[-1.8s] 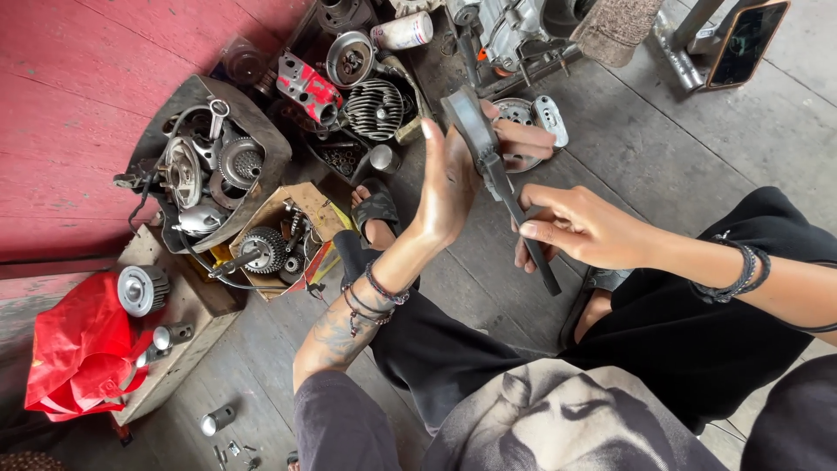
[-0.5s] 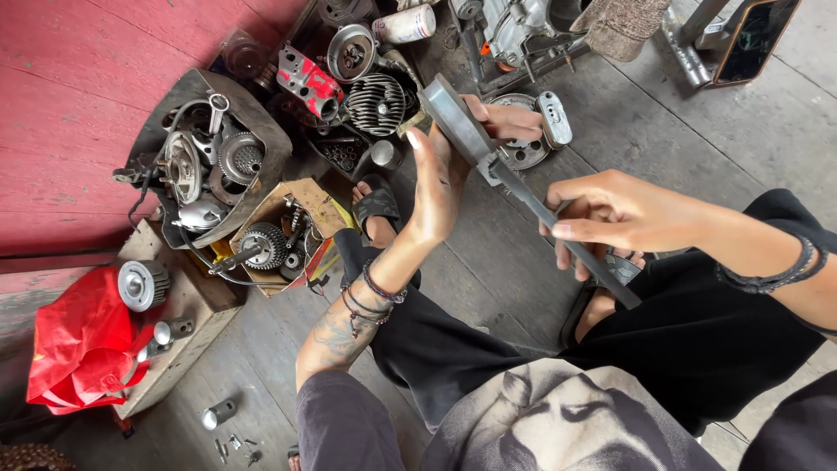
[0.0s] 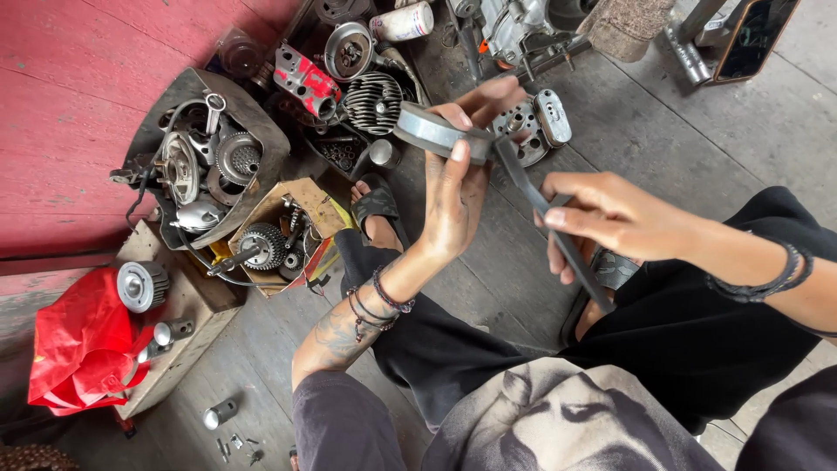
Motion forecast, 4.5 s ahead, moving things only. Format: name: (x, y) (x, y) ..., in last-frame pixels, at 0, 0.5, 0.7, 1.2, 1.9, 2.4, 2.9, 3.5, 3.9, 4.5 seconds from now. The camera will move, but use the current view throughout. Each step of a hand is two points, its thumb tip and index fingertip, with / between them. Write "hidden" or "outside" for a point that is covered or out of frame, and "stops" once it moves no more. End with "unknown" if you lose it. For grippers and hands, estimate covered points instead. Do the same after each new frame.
metal ring clamp: (442, 133) (449, 146) (465, 144) (451, 155) (450, 150) (449, 152) (447, 146) stops
black-handled wire brush: (552, 220) (552, 192) (558, 186) (579, 168) (557, 179) (572, 168) (560, 180) (555, 179) (566, 177) (566, 181)
left hand: (461, 142)/(470, 133) (455, 135)/(453, 47) (469, 130)/(451, 51) (485, 178)/(458, 67) (478, 169)/(457, 61) (475, 169)/(457, 67) (471, 168)/(463, 64) (459, 160)/(453, 56) (469, 161)/(466, 57) (477, 161)/(463, 62)
right hand: (548, 221)/(552, 233) (553, 202)/(556, 208) (556, 196)/(560, 200) (576, 190)/(568, 204) (581, 188)/(571, 201) (583, 190)/(578, 202) (575, 195)/(572, 205) (562, 198)/(563, 206) (572, 187)/(569, 194) (573, 191)/(571, 198)

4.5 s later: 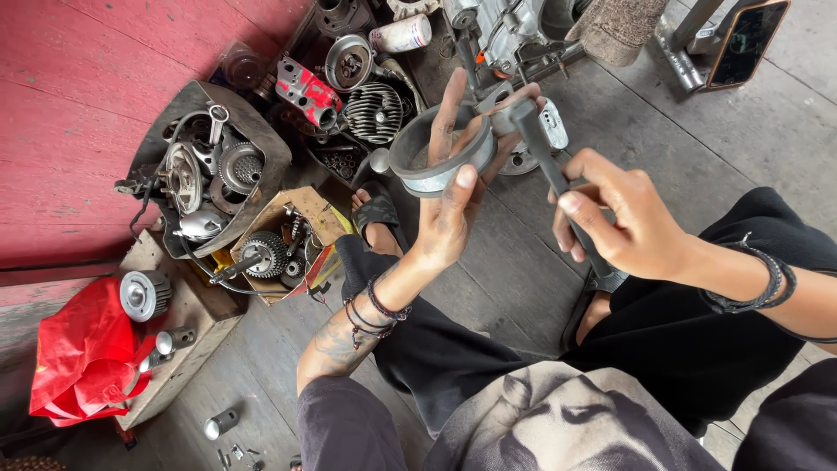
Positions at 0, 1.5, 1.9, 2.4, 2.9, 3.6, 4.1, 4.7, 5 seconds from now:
metal ring clamp: (442, 150) (451, 156) (447, 144) (463, 159) (466, 158) (459, 161) (452, 161) (453, 149) (445, 139)
black-handled wire brush: (560, 186) (557, 192) (625, 99) (661, 128) (696, 82) (660, 74) (590, 195) (587, 218) (587, 218)
brown cloth rag: (620, 29) (620, 29) (620, 29) (620, 29) (620, 29) (620, 29) (620, 29) (705, 20) outside
left hand: (472, 167)/(458, 73) (487, 179)/(464, 83) (454, 142)/(475, 76) (503, 181)/(495, 84) (493, 170)/(502, 98) (498, 147)/(502, 165) (444, 119)/(467, 146) (443, 113)/(489, 123) (435, 104)/(478, 103)
right hand: (567, 196)/(565, 203) (559, 206)/(558, 215) (628, 108)/(608, 108) (588, 142)/(641, 128) (655, 83)/(696, 70) (634, 95)/(646, 99) (591, 184)/(612, 177) outside outside

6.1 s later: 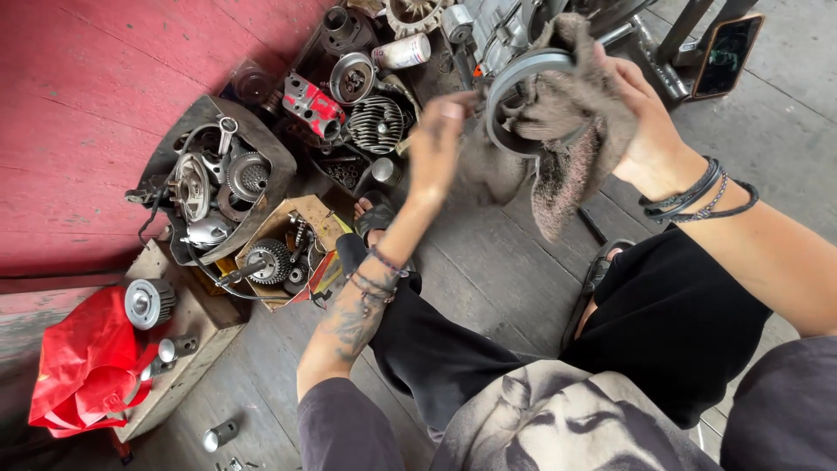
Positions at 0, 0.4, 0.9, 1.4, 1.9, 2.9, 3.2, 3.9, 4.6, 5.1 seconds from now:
metal ring clamp: (536, 102) (575, 88) (551, 75) (541, 120) (563, 192) (522, 200) (543, 207) (516, 225) (529, 233) (539, 238)
brown cloth rag: (569, 131) (566, 134) (542, 105) (528, 149) (555, 191) (495, 198) (526, 197) (517, 219) (530, 232) (539, 244)
left hand: (450, 108)/(471, 97) (464, 133)/(482, 101) (463, 117)/(480, 99) (490, 155)/(515, 159) (524, 218)/(544, 198) (519, 200)/(481, 206) (493, 209)/(524, 186) (479, 228)/(515, 210) (510, 239)/(491, 236) (506, 245)/(507, 243)
right hand: (594, 68)/(570, 70) (647, 43)/(631, 45) (608, 44)/(591, 42) (586, 82)/(574, 75) (594, 158)/(556, 159) (538, 204)/(533, 204) (592, 188)/(596, 197) (552, 193)/(527, 212) (533, 236)/(558, 229) (582, 212)/(566, 243)

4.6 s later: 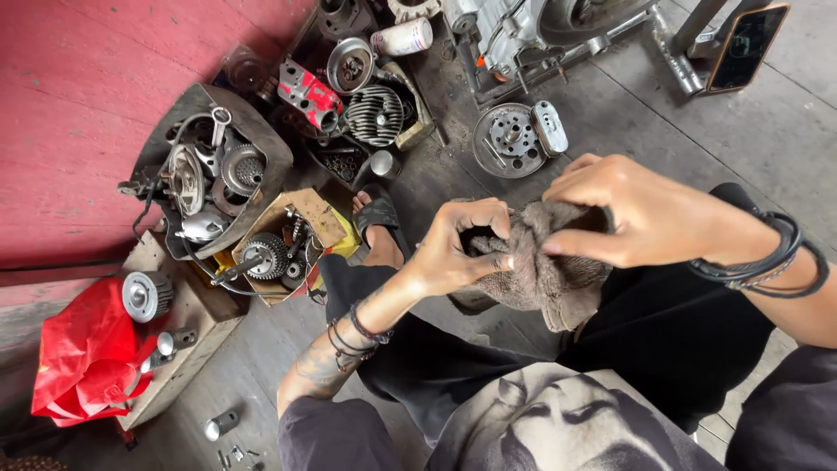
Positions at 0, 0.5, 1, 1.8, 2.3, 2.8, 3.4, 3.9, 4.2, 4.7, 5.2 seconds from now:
metal ring clamp: (539, 251) (552, 267) (534, 205) (543, 250) (549, 241) (544, 208) (559, 116) (471, 140) (495, 117) (489, 125) (445, 146)
brown cloth rag: (543, 262) (552, 280) (539, 222) (574, 272) (559, 250) (543, 221) (548, 168) (471, 209) (483, 220) (466, 226) (536, 123)
left hand: (518, 259)/(498, 253) (516, 274)/(516, 266) (465, 231)/(496, 181) (479, 245)/(538, 216) (496, 260)/(530, 235) (491, 235)/(532, 199) (504, 178)/(506, 135) (497, 163)/(485, 129) (486, 140)/(486, 123) (487, 128)/(488, 116) (467, 145)/(454, 112)
right hand: (544, 255)/(570, 245) (603, 247)/(581, 270) (613, 190)/(588, 170) (636, 259)/(610, 263) (609, 228)/(567, 237) (596, 183)/(577, 209) (601, 66)/(574, 57) (497, 205)/(512, 197) (513, 199)/(537, 185) (497, 201)/(533, 195) (575, 148)/(572, 149)

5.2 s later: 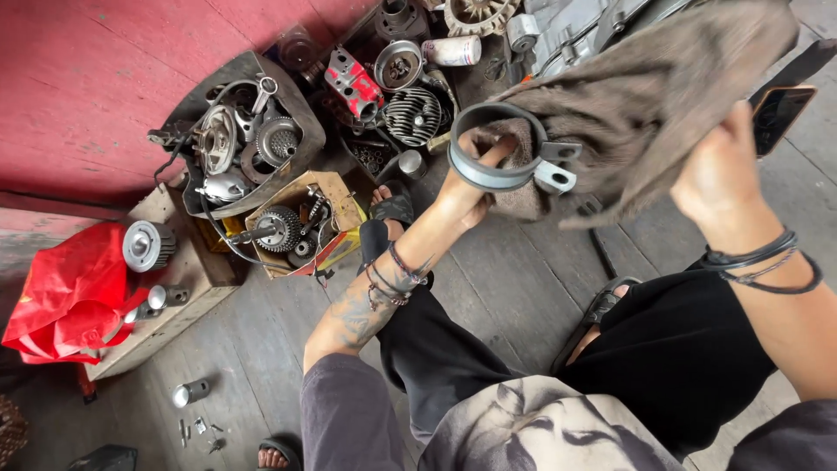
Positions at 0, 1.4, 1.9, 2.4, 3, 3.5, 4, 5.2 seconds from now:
metal ring clamp: (498, 147) (491, 123) (470, 116) (463, 112) (483, 178) (483, 174) (490, 150) (496, 136)
black-handled wire brush: (602, 254) (602, 254) (602, 254) (591, 244) (696, 89) (585, 174) (608, 130) (659, 89)
brown cloth rag: (634, 111) hidden (634, 63) (658, 86) stops
left hand: (520, 149)/(512, 118) (446, 100)/(453, 128) (428, 104)/(444, 121) (472, 141)/(478, 119) (455, 141)/(447, 176) (471, 142)/(461, 176) (460, 119)/(469, 151) (506, 164)/(503, 173)

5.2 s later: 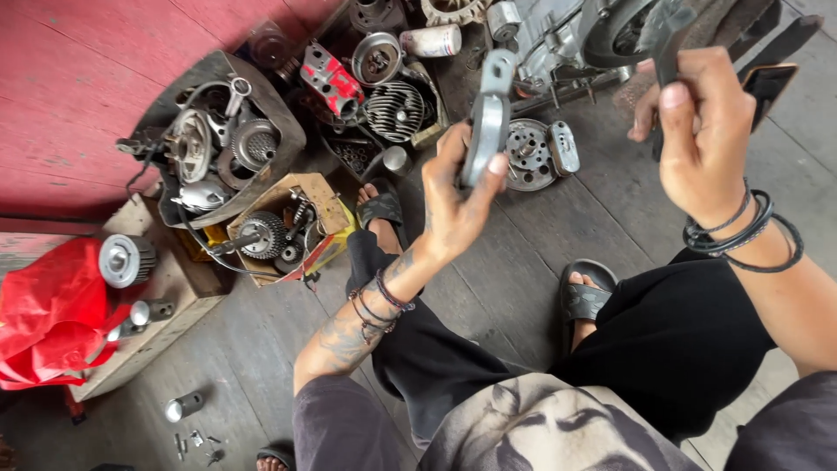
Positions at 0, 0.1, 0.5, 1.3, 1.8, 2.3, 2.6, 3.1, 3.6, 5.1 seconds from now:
metal ring clamp: (487, 131) (500, 134) (523, 149) (506, 143) (494, 152) (493, 143) (491, 142) (484, 142) (503, 160) (498, 151)
black-handled wire brush: (666, 76) (642, 108) (660, 128) (636, 123) (629, 118) (597, 130) (591, 132) (581, 131) (643, 101) (649, 103)
left hand: (499, 161)/(495, 170) (513, 158)/(498, 175) (542, 186)/(522, 194) (534, 181)/(511, 191) (530, 189)/(511, 198) (524, 175)/(512, 182) (523, 176)/(510, 180) (519, 173)/(509, 180) (511, 175)/(494, 187) (518, 181)/(488, 196)
right hand: (669, 88)/(646, 78) (643, 113)/(638, 98) (634, 140)/(628, 146) (616, 143)/(611, 162) (628, 122)/(623, 121) (604, 137)/(596, 125) (596, 137)/(593, 138) (596, 139)/(587, 133) (651, 103)/(640, 96) (627, 117)/(615, 107)

